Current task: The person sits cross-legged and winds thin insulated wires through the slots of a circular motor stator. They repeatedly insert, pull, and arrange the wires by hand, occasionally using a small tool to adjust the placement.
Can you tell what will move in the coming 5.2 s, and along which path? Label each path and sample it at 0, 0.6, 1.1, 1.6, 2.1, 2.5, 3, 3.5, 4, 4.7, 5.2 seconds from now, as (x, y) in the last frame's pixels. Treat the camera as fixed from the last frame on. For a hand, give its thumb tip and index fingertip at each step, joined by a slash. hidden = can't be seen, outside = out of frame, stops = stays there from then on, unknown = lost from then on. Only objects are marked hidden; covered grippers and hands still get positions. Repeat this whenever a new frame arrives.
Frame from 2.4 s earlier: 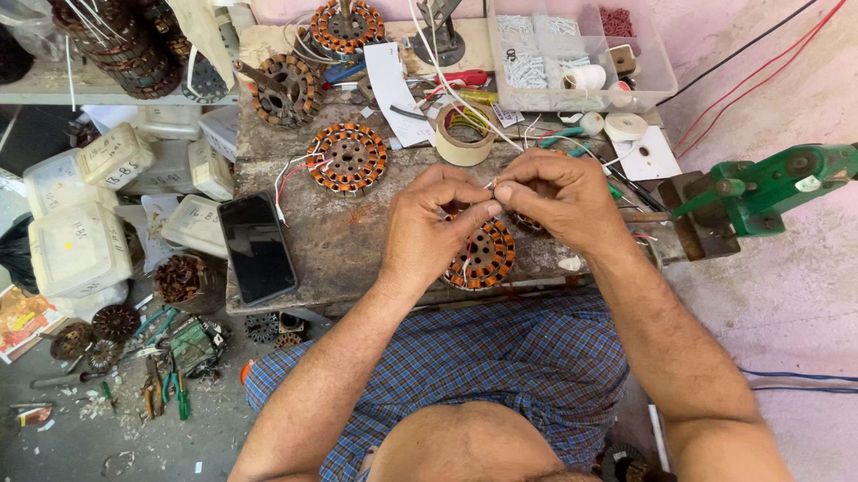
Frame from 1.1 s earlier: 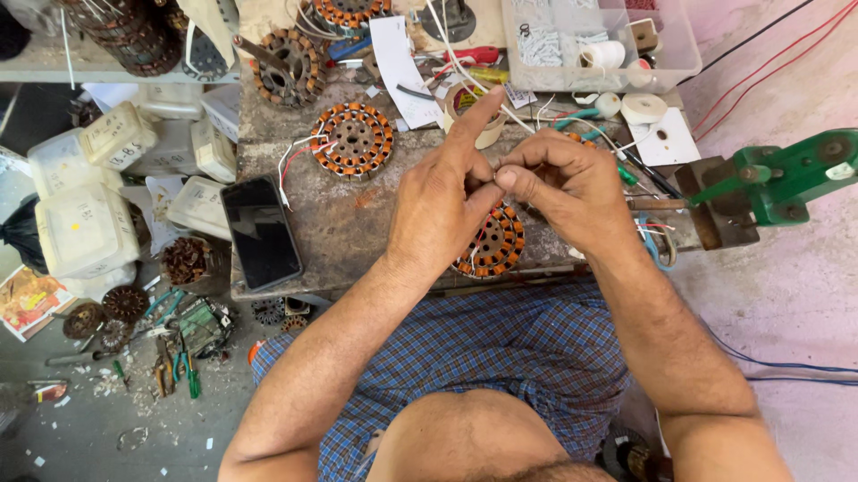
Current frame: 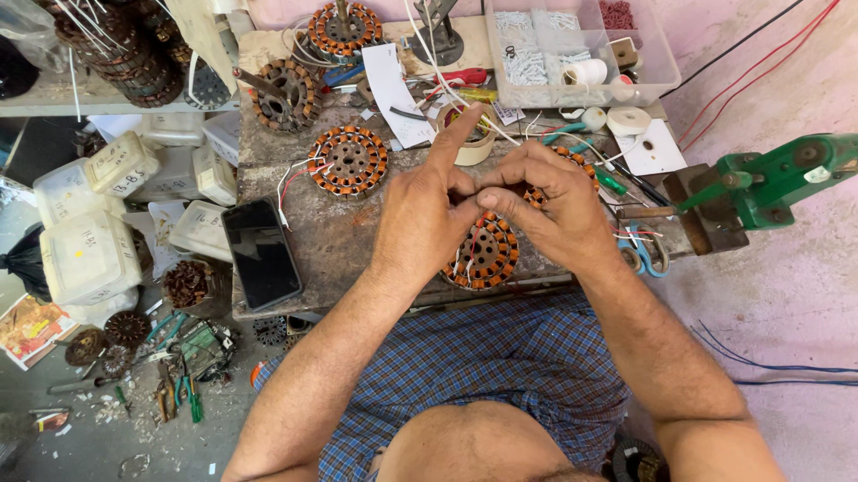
left hand: (485, 200)/(472, 104) (484, 200)/(488, 182) (482, 197)/(485, 186) (486, 203)/(489, 191) (483, 210)/(484, 200) (487, 208)/(491, 199) (488, 209)/(490, 204) (485, 208)/(486, 199) stops
right hand: (482, 200)/(485, 183) (493, 178)/(495, 180) (510, 233)/(518, 202) (486, 296)/(472, 207) (491, 201)/(489, 187) (489, 195)/(494, 191) (491, 204)/(492, 186) (487, 192)/(493, 181) (502, 186)/(487, 178) (490, 187)/(487, 189) (644, 119)/(643, 104)

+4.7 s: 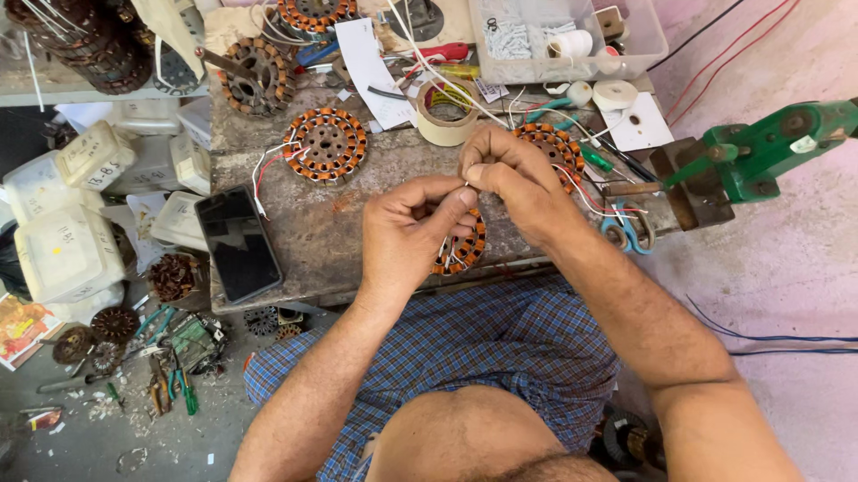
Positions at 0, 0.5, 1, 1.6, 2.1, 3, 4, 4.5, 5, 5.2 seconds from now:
red, white and black lead wires: (468, 187) (469, 183) (479, 186) (467, 171) (459, 167) (467, 179) (474, 190) stops
small red insulating sleeve: hidden hidden hidden hidden hidden (499, 157) (480, 183) (473, 190) stops
left hand: (467, 195)/(469, 185) (467, 195)/(468, 184) (480, 195)/(479, 186) (466, 182)/(467, 173) (457, 178)/(457, 167) (468, 193)/(466, 174) (473, 202)/(477, 185) (477, 201)/(478, 185) (475, 204)/(454, 156) (475, 203)/(452, 155)
right hand: (475, 172)/(473, 174) (637, 95)/(635, 79) outside outside (606, 4)/(606, 1) (513, 147)/(504, 134) (494, 192)/(506, 163) (491, 215)/(486, 194) (492, 214)/(500, 198) (499, 196)/(513, 157)

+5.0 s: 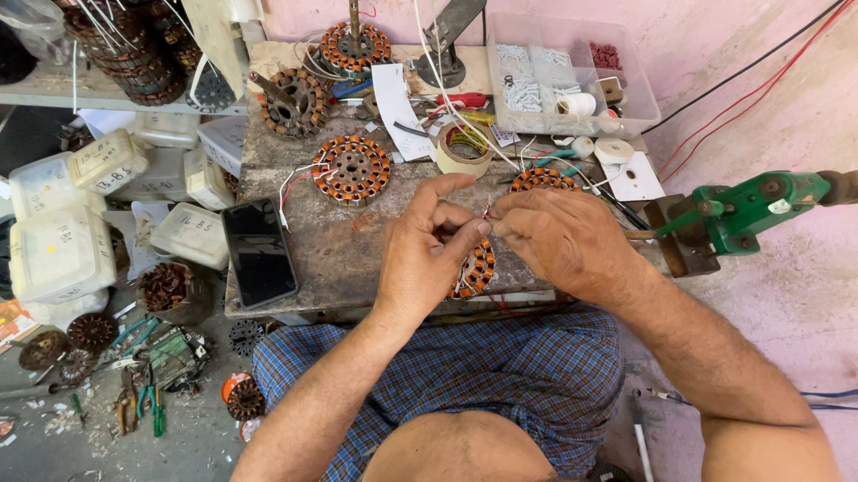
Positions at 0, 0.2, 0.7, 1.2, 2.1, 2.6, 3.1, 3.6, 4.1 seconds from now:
red, white and black lead wires: (487, 216) (487, 214) (486, 217) (475, 222) (465, 226) (475, 218) (476, 218) (488, 246) (495, 317)
left hand: (485, 226)/(469, 182) (486, 225)/(468, 180) (485, 231)/(467, 182) (473, 230)/(476, 223) (464, 257)/(462, 259) (471, 238)/(474, 231) (471, 231)/(474, 222) (483, 248)/(486, 237) (477, 313)/(491, 301)
right hand: (500, 235)/(512, 219) (507, 220)/(522, 186) (495, 221)/(507, 166) (484, 213)/(509, 171) (477, 193)/(496, 148) (487, 200)/(511, 157) (488, 211)/(509, 169) (497, 251)/(508, 245) (517, 295)/(511, 299)

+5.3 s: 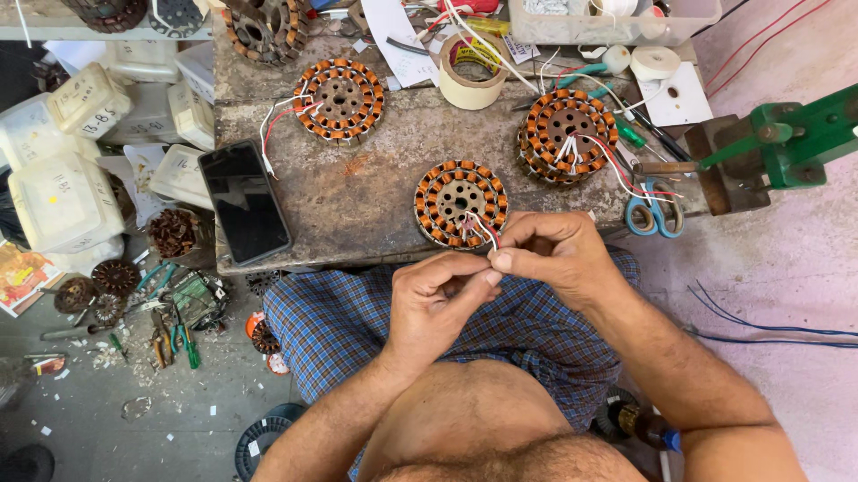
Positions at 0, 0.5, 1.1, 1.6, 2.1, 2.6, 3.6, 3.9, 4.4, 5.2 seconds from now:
red, white and black lead wires: (487, 237) (492, 226) (467, 197) stops
left hand: (493, 277)/(496, 270) (472, 245)/(461, 211) (470, 237)/(466, 223) (467, 235)/(464, 222) (469, 234)/(466, 220) (468, 236)/(465, 224) (461, 229)/(461, 217) (472, 215)/(471, 209) (469, 210)/(470, 209) (468, 206)/(469, 207)
right hand: (499, 260)/(500, 253) (508, 252)/(510, 242) (479, 217)/(480, 209) (478, 218)/(477, 208) (476, 216)/(474, 207) (481, 220)/(479, 209) (475, 225)/(477, 212) (473, 222)/(477, 212) (480, 229)/(487, 213) (480, 229)/(482, 220)

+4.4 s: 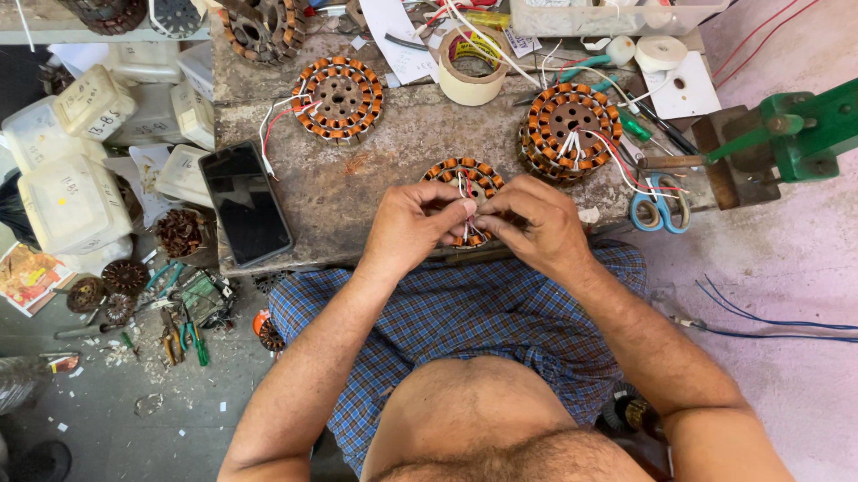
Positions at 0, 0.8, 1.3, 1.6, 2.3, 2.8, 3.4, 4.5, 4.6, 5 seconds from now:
red, white and black lead wires: (465, 193) (465, 195) (467, 197) (466, 197) (467, 191) (469, 192) (475, 195) (477, 238) stops
left hand: (469, 205)/(470, 204) (467, 201)/(470, 202) (469, 203)/(466, 207) (467, 203)/(467, 206) (470, 206)/(468, 210) (473, 208)/(471, 212) (473, 217)/(475, 211) stops
right hand: (480, 224)/(487, 208) (480, 224)/(481, 215) (477, 220)/(480, 216) (478, 222)/(481, 216) (465, 236)/(483, 220) (478, 226)/(487, 222) (478, 224)/(488, 224) (481, 264)/(490, 268) (481, 266)/(488, 270) (481, 260)/(482, 263)

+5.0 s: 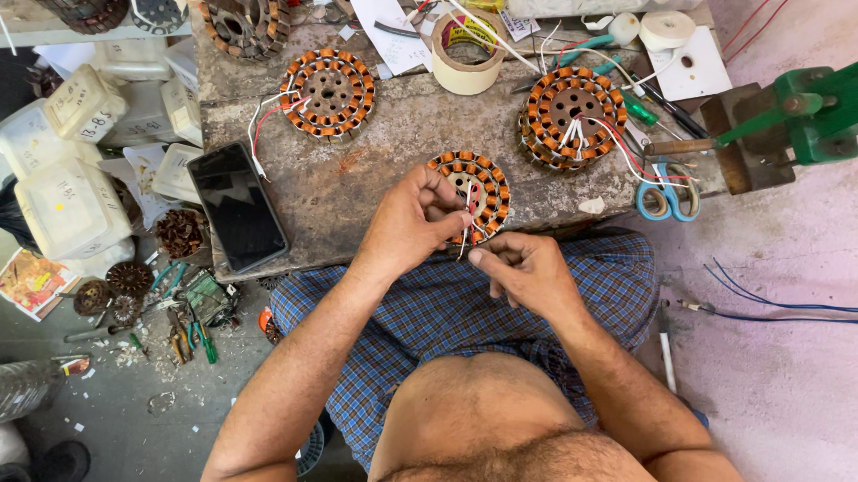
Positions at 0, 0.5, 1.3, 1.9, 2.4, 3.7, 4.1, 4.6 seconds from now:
red, white and black lead wires: (468, 232) (475, 246) (480, 246) (473, 229) (461, 241) (475, 267) (459, 266) (475, 260)
left hand: (468, 217)/(450, 198) (476, 222)/(452, 182) (472, 225)/(457, 189) (461, 223)/(463, 177) (468, 221)/(460, 181) (471, 224)/(463, 170) (472, 229)/(471, 167) (471, 222)/(470, 169)
right hand: (476, 257)/(478, 259) (485, 279)/(491, 286) (517, 283)/(528, 272) (453, 276)/(470, 249) (440, 284)/(444, 277) (457, 329)/(463, 322) (474, 269)/(474, 272) (465, 310)/(481, 317)

